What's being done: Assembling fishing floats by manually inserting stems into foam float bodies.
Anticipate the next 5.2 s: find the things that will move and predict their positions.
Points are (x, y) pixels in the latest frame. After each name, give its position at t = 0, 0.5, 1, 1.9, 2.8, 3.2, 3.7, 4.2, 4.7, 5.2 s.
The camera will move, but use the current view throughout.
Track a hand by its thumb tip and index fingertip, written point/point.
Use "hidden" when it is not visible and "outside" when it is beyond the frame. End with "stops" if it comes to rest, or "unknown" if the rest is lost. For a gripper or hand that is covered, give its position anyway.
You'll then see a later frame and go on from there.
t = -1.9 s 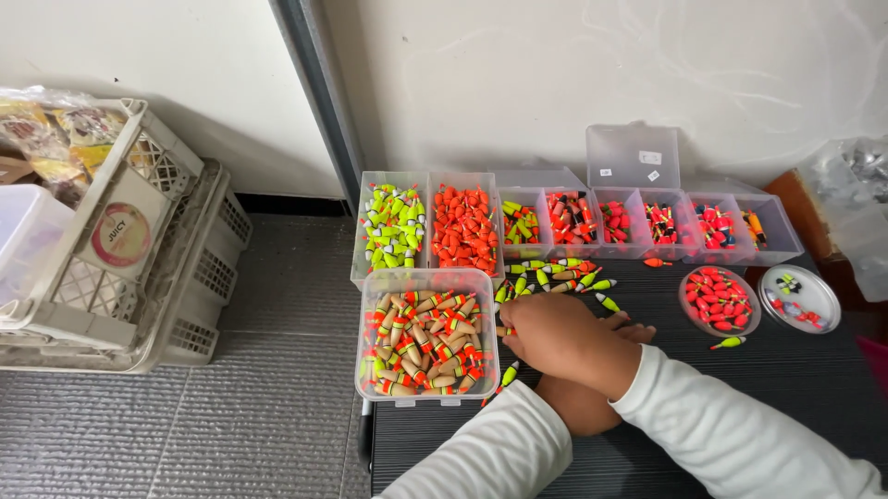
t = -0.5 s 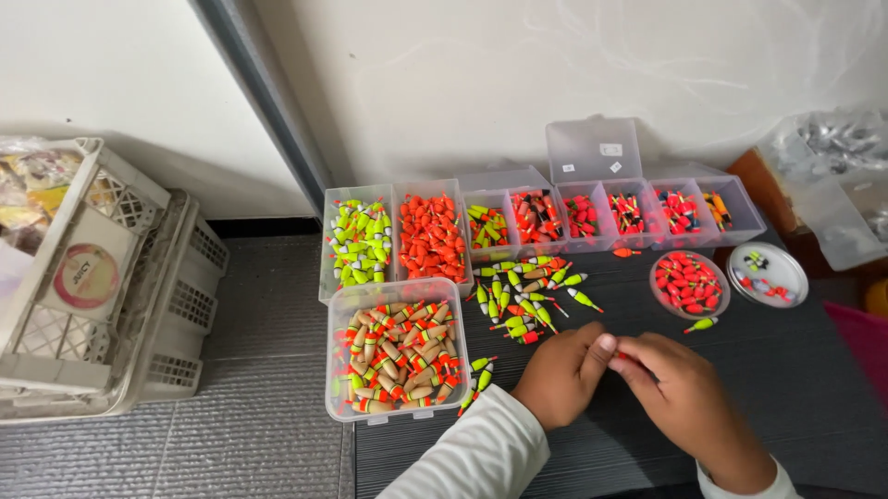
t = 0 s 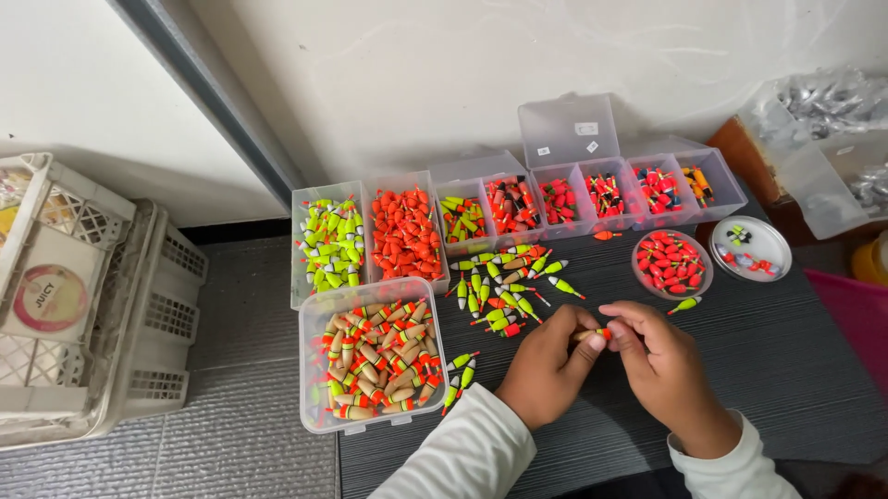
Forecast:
tan float with orange tip: (594, 335) (603, 334) (600, 334) (414, 345) hidden hidden hidden hidden hidden hidden
red float: (512, 330) (512, 330) (512, 330) (512, 330) (507, 330) (612, 348) (604, 341) (605, 343) (606, 342) (617, 269)
left hand: (597, 337)/(594, 336) (594, 330)/(596, 353) (596, 336)/(595, 345) (585, 351)/(585, 348) (623, 424)/(623, 384) (598, 340)/(598, 363) (599, 337)/(595, 360) (607, 349)/(596, 354) (604, 349)/(604, 345) (605, 350)/(590, 356)
right hand: (616, 330)/(606, 309) (620, 328)/(608, 311) (620, 327)/(609, 309) (479, 304)/(456, 271) (506, 338)/(506, 330) (635, 355)/(610, 337) (622, 339)/(608, 330) (619, 338)/(607, 327) (621, 338)/(609, 326) (639, 262)/(625, 253)

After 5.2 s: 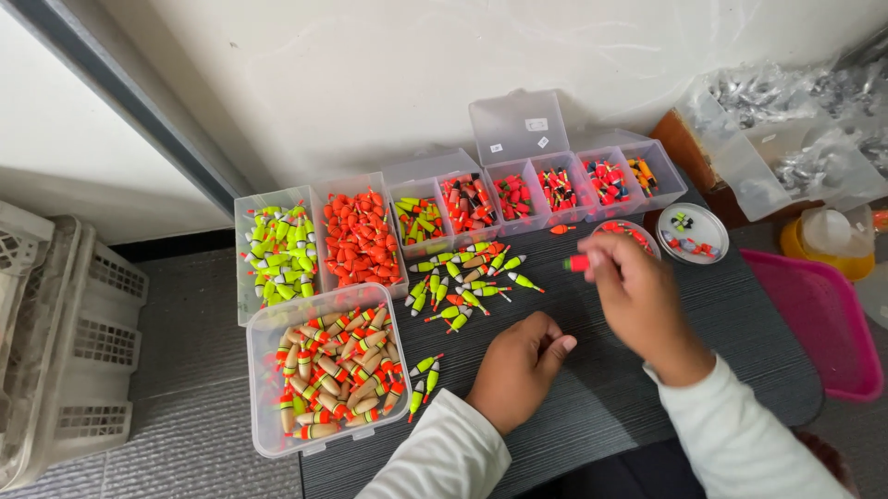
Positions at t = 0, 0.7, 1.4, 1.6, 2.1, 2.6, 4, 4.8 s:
neon yellow float: hidden hidden (580, 336) (576, 337) (576, 337) (577, 334) (246, 264) (246, 264)
neon yellow float: (459, 320) (459, 320) (459, 320) (459, 320) (459, 320) (459, 320) (452, 325) (560, 325)
left hand: (570, 342)/(557, 350) (569, 346)/(561, 342) (571, 339)/(572, 341) (569, 344)/(568, 344) (570, 346)/(572, 336) (565, 330)/(569, 351) (537, 335)/(541, 327) (547, 321)/(545, 338)
right hand: (597, 254)/(583, 246) (633, 314)/(628, 307) (598, 340)/(591, 345) (594, 342)/(587, 349) (599, 339)/(594, 355) (595, 341)/(588, 347) (458, 330)/(454, 322) (580, 324)/(575, 326)

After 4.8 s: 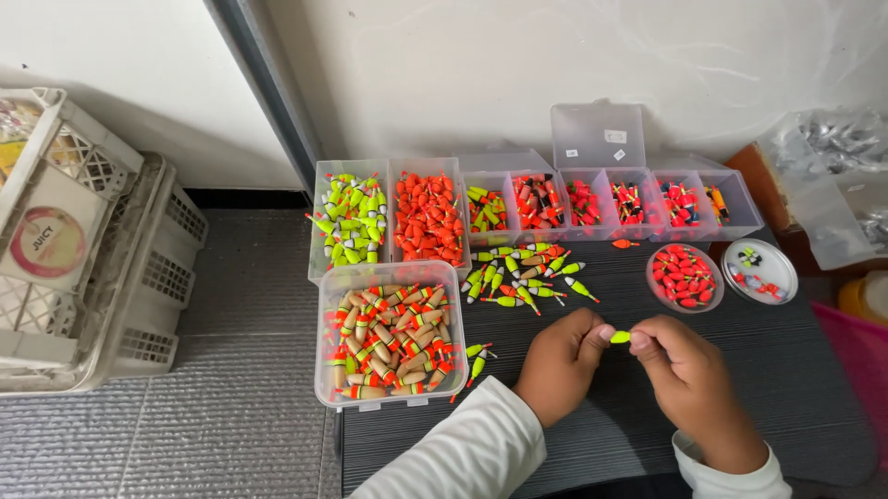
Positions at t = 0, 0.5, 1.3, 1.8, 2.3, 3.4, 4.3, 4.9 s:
neon yellow float: (619, 337) (619, 337) (611, 329) (403, 220) hidden hidden hidden hidden
neon yellow float: (506, 301) (506, 301) (506, 301) (502, 301) (497, 301) (579, 300) stops
left hand: (608, 330)/(601, 347) (614, 340)/(611, 349) (603, 328)/(605, 340) (588, 338)/(587, 328) (588, 331)/(594, 328) (567, 297)/(578, 307) (570, 293)/(581, 296) (578, 300)/(581, 290)
right hand: (639, 339)/(632, 341) (637, 340)/(633, 353) (629, 333)/(623, 349) (429, 210)/(424, 209) (498, 309)/(500, 301) (596, 296)/(587, 306) (598, 295)/(603, 299) (599, 296)/(602, 300)

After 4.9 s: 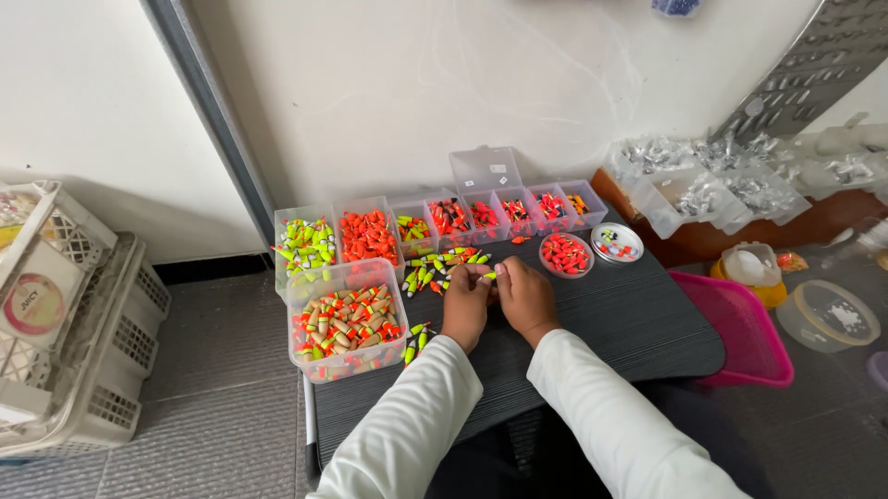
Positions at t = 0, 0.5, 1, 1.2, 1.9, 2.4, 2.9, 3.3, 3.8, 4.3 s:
neon yellow float: (488, 277) (493, 278) (488, 276) (490, 277) (394, 231) hidden hidden hidden hidden hidden
left hand: (487, 277)/(488, 270) (481, 272)/(488, 270) (472, 267)/(491, 286) (485, 276)/(489, 280) (416, 225)/(402, 213) (455, 250)/(447, 234) (501, 284)/(497, 296) (487, 275)/(493, 284) (492, 276)/(492, 276) (496, 274)/(497, 270)
right hand: (498, 267)/(504, 274) (501, 266)/(507, 276) (501, 271)/(499, 282) (503, 269)/(499, 281) (519, 247)/(519, 250) (499, 273)/(503, 271) (500, 277)/(499, 272) (505, 265)/(504, 277) stops

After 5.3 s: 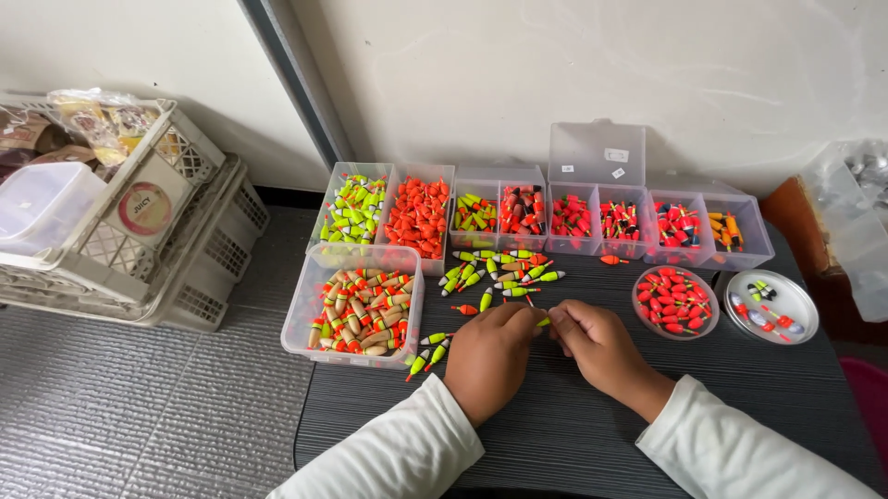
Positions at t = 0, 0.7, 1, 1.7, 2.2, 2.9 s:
neon yellow float: (542, 322) (362, 226) hidden hidden hidden hidden
neon yellow float: (551, 276) (546, 277) (540, 290) (534, 302) (535, 307) (536, 310)
left hand: (525, 329)/(543, 315) (375, 233)/(368, 211) (524, 295)/(521, 288) (516, 298)/(518, 314) stops
right hand: (555, 310)/(556, 340) (552, 291)/(553, 275) (547, 299)/(541, 282) (543, 306)/(541, 303) stops

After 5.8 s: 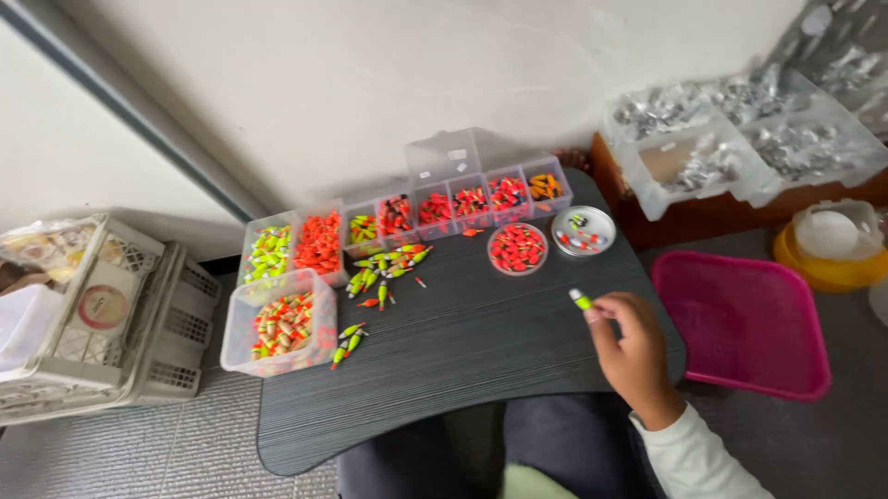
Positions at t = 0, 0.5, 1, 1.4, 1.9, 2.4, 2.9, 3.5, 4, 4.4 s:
neon yellow float: (581, 299) (654, 332) (658, 316) (668, 314) (570, 322) (426, 326) stops
right hand: (589, 313)/(591, 308) (667, 344)/(661, 342) (667, 328)/(657, 329) (675, 325)/(666, 328) (580, 340)/(584, 333) (436, 325)/(442, 338) stops

